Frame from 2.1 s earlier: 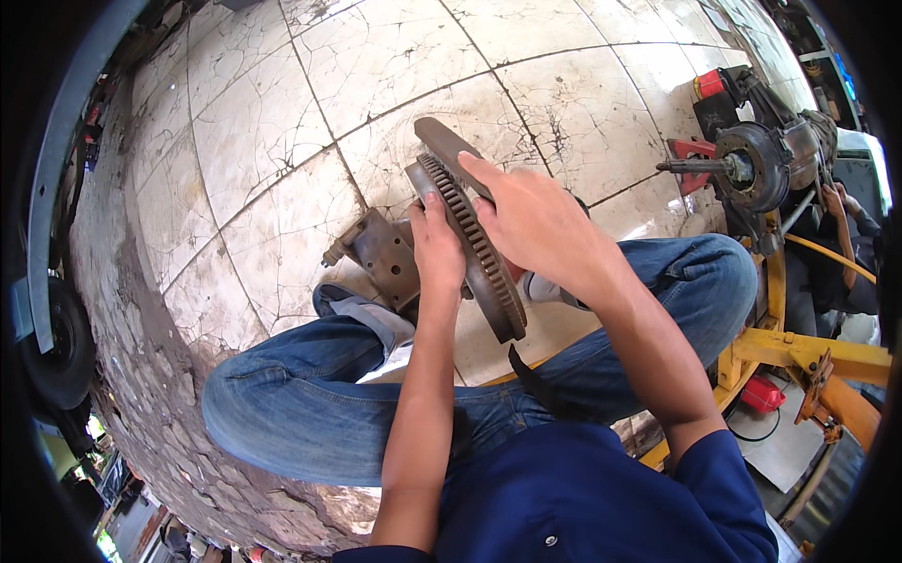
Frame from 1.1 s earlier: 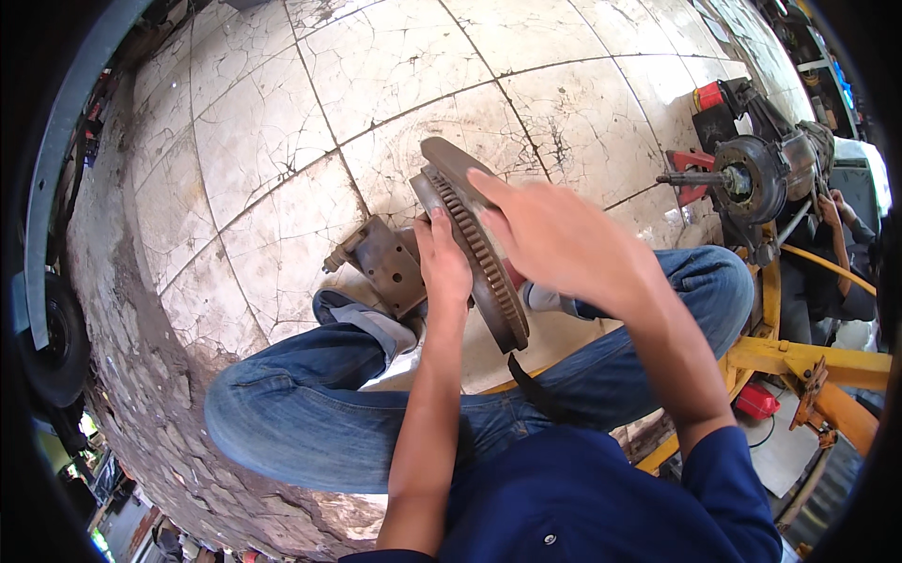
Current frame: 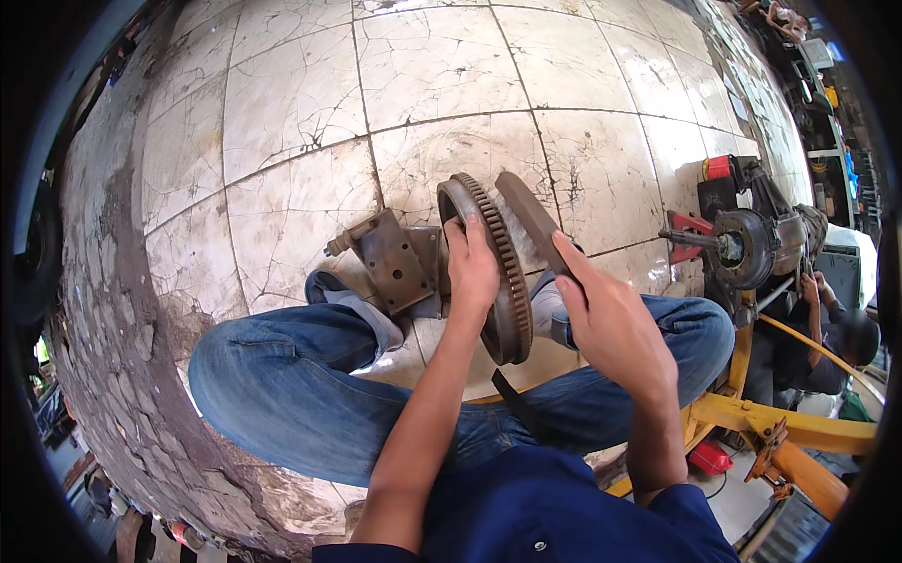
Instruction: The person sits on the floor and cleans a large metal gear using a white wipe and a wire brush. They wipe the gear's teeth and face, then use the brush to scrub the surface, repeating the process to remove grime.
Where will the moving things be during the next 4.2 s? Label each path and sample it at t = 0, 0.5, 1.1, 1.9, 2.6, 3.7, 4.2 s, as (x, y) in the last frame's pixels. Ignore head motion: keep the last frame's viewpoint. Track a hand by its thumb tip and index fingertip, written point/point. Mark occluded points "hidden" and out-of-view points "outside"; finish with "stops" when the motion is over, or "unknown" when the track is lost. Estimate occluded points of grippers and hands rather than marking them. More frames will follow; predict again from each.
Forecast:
large metal gear: (496, 262) (506, 266) (505, 266) (504, 278) (501, 276) (470, 283) (495, 254)
wooden-handled wire brush: (543, 234) (493, 178) (486, 172) (486, 171) (465, 168) (505, 202) (544, 185)
left hand: (468, 216)/(473, 224) (482, 226)/(480, 230) (477, 225)/(480, 231) (471, 229)/(477, 235) (470, 237)/(472, 239) (438, 225)/(456, 231) (466, 234)/(478, 242)
right hand: (567, 275)/(563, 237) (507, 198)/(506, 176) (498, 187)/(497, 168) (489, 198)/(494, 179) (488, 186)/(487, 191) (498, 235)/(507, 218) (530, 232)/(557, 205)

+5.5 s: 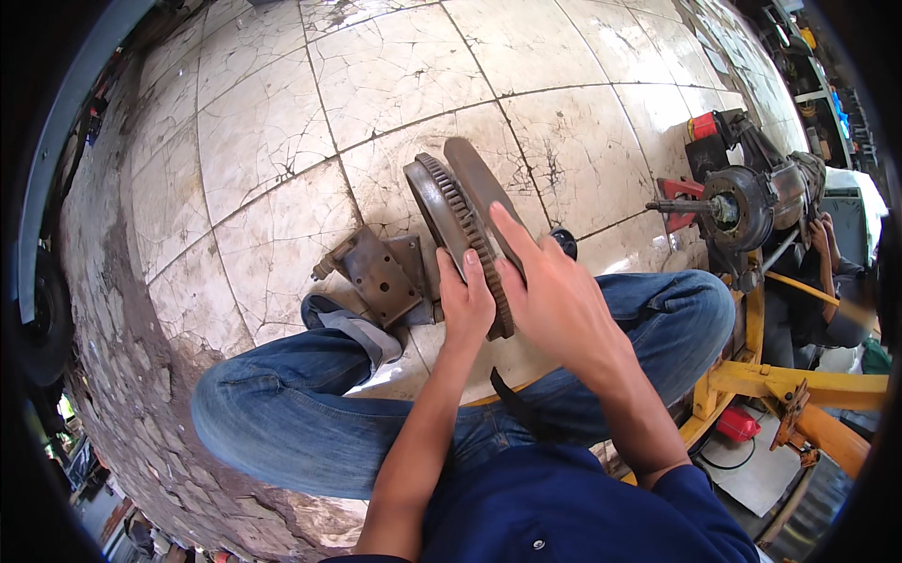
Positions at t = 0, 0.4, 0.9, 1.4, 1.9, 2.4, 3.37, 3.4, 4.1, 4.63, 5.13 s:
wooden-handled wire brush: (490, 204) (475, 180) (492, 212) (479, 193) (466, 164) (517, 239) (490, 201) (481, 189) (497, 233) (496, 202) (502, 211)
left hand: (467, 251)/(467, 243) (485, 257)/(481, 244) (479, 254)/(473, 246) (478, 253)/(475, 242) (497, 261)/(488, 257) (483, 256)/(482, 246) (486, 262)/(483, 249) (485, 262)/(482, 251) (462, 254)/(461, 238) (476, 250)/(476, 238) (474, 250)/(474, 243)
right hand: (504, 271)/(503, 209) (490, 233)/(484, 181) (511, 282)/(505, 222) (499, 247)/(491, 192) (486, 202)/(478, 156) (542, 300)/(534, 239) (519, 261)/(513, 206) (505, 245)/(500, 192) (515, 293)/(512, 235) (516, 263)/(509, 209) (517, 280)/(516, 222)

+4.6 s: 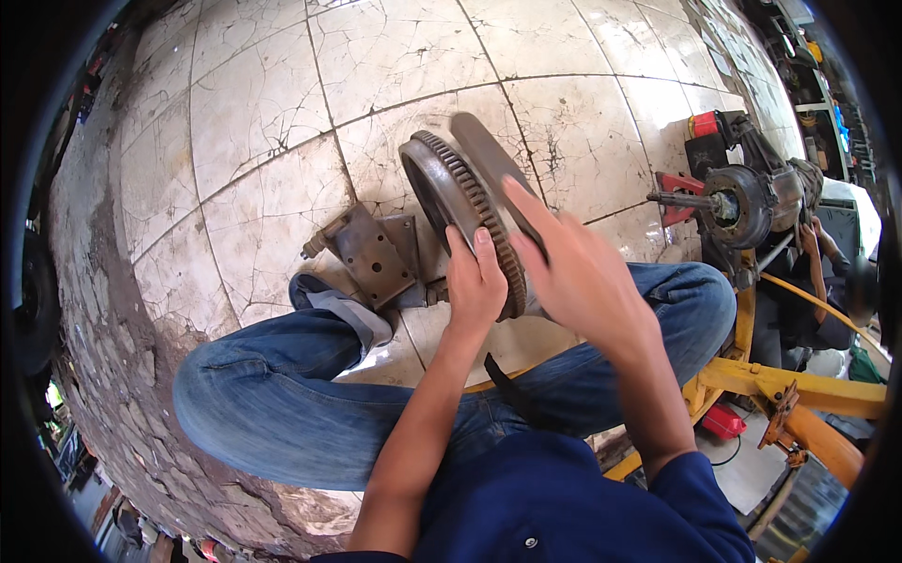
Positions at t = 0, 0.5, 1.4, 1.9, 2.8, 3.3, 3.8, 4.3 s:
wooden-handled wire brush: (502, 179) (507, 189) (504, 191) (503, 198) (450, 140) (487, 182) (483, 146) (481, 151)
left hand: (476, 230)/(474, 218) (473, 230)/(472, 223) (470, 232)/(465, 224) (467, 227)/(467, 218) (458, 220)/(453, 210) (461, 223)/(459, 216) (473, 221)/(472, 215) (472, 225)/(474, 216)
right hand: (520, 242)/(515, 187) (520, 261)/(521, 201) (518, 264)/(517, 202) (524, 267)/(519, 204) (469, 182)/(462, 140) (513, 247)/(504, 187) (504, 191)/(499, 150) (508, 202)/(501, 162)

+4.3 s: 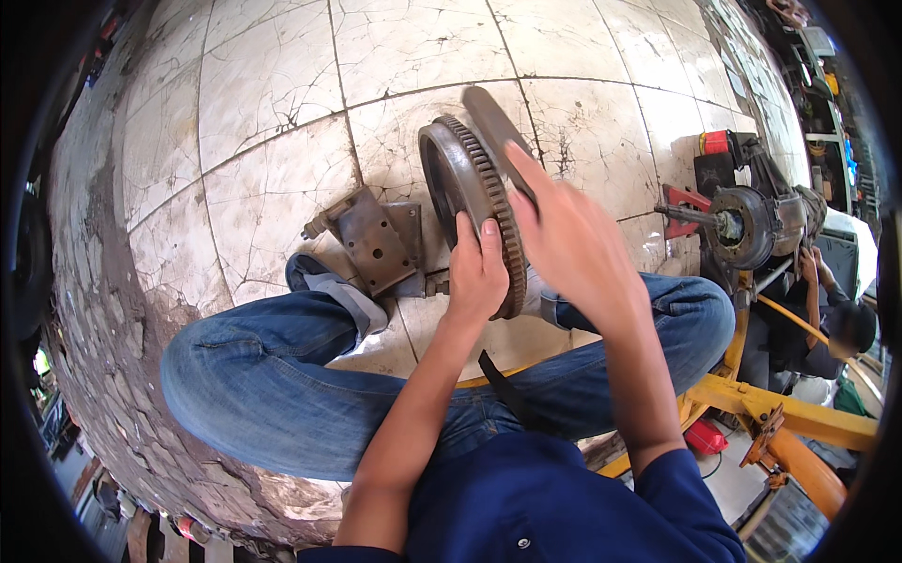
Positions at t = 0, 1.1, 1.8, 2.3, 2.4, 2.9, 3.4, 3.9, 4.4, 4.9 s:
wooden-handled wire brush: (505, 145) (546, 306) (533, 242) (502, 149) (496, 139) (545, 279) (522, 182) (512, 166) (554, 302) (546, 279)
left hand: (486, 219)/(487, 210) (473, 208)/(460, 207) (468, 199)/(457, 192) (470, 202)/(473, 192) (471, 203)/(473, 191) (473, 203)/(454, 197) (475, 199)/(459, 191) (477, 203)/(462, 197) (475, 202)/(460, 198) (472, 194)/(448, 191)
right hand: (528, 200)/(524, 159) (543, 374)/(556, 328) (534, 319)/(545, 263) (509, 212)/(513, 155) (505, 203)/(509, 146) (543, 355)/(556, 304) (523, 252)/(533, 195) (521, 231)/(524, 173) (551, 376)/(565, 327) (549, 351)/(558, 297)

